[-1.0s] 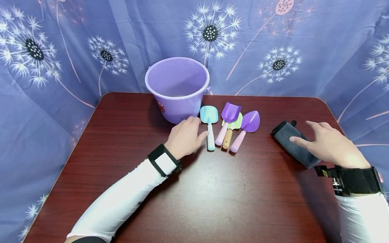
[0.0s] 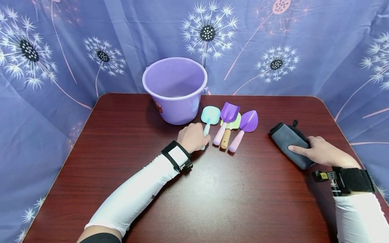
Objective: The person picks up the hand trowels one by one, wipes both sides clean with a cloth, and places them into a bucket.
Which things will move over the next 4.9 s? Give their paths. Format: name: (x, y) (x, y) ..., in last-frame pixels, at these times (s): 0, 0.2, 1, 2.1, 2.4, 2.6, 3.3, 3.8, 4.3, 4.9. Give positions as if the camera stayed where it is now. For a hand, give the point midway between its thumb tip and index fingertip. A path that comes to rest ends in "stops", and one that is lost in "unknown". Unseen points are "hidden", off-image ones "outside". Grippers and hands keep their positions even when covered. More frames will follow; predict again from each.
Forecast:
light blue hand trowel with white handle: (208, 125) (208, 125) (202, 122) (205, 118) (203, 121) (202, 122) (201, 119) stops
folded dark gray cloth: (292, 145) (290, 145) (283, 135) (251, 115) (238, 115) (228, 116) (235, 109) (238, 108) (226, 113) (220, 120)
left hand: (206, 136) (204, 137) (197, 131) (193, 130) (190, 130) (189, 130) (186, 130) stops
right hand: (301, 148) (300, 146) (291, 137) (264, 118) (251, 116) (245, 114) (250, 109) (252, 114) (240, 121) (236, 123)

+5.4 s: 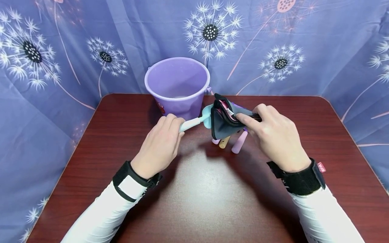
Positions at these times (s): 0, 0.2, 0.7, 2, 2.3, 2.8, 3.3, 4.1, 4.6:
folded dark gray cloth: (228, 119) (231, 117) (233, 115) (218, 129) (219, 130) (224, 128) (231, 124) (236, 120) (233, 121)
right hand: (246, 119) (251, 117) (251, 118) (233, 133) (236, 131) (240, 124) (249, 119) (252, 118) (250, 123)

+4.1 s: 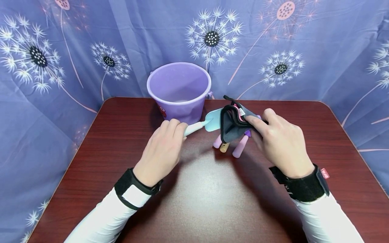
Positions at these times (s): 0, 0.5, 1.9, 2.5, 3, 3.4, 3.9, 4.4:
folded dark gray cloth: (237, 124) (234, 124) (219, 134) (220, 133) (225, 130) (232, 124) (235, 122) (235, 122)
right hand: (253, 122) (250, 127) (232, 139) (235, 134) (240, 129) (247, 124) (252, 123) (251, 124)

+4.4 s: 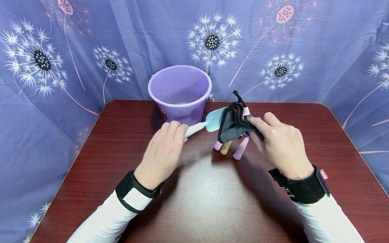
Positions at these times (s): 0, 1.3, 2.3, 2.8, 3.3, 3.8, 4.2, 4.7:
light blue hand trowel with white handle: (205, 124) (204, 127) (204, 138) (207, 136) (208, 132) (208, 130) stops
folded dark gray cloth: (235, 124) (221, 137) (222, 135) (227, 130) (235, 124) (239, 119) (241, 117) (236, 121)
left hand: (187, 132) (191, 137) (197, 148) (199, 150) (197, 144) (196, 142) stops
right hand: (252, 125) (235, 137) (239, 132) (243, 126) (254, 121) (259, 120) (261, 120) (255, 124)

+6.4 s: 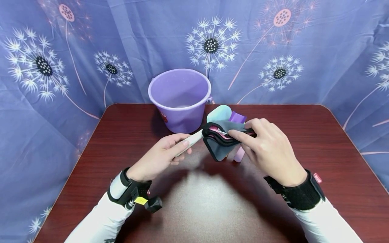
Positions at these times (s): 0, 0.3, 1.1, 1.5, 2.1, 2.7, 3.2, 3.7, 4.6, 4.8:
folded dark gray cloth: (224, 137) (228, 136) (238, 125) (242, 123) (240, 122) (230, 131) (224, 135) (221, 138) (226, 136) (230, 134)
right hand: (240, 133) (243, 130) (256, 122) (258, 119) (257, 121) (246, 129) (240, 134) (236, 138) (242, 134) (246, 131)

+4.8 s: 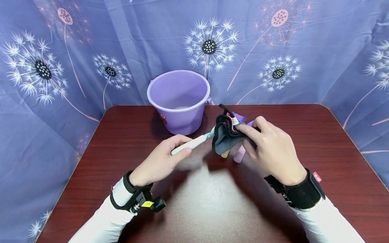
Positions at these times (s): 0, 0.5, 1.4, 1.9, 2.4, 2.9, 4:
folded dark gray cloth: (229, 134) (236, 128) (240, 126) (235, 131) (230, 135) (229, 136) (232, 134)
right hand: (245, 132) (254, 126) (256, 125) (251, 129) (245, 132) (244, 133) (248, 132)

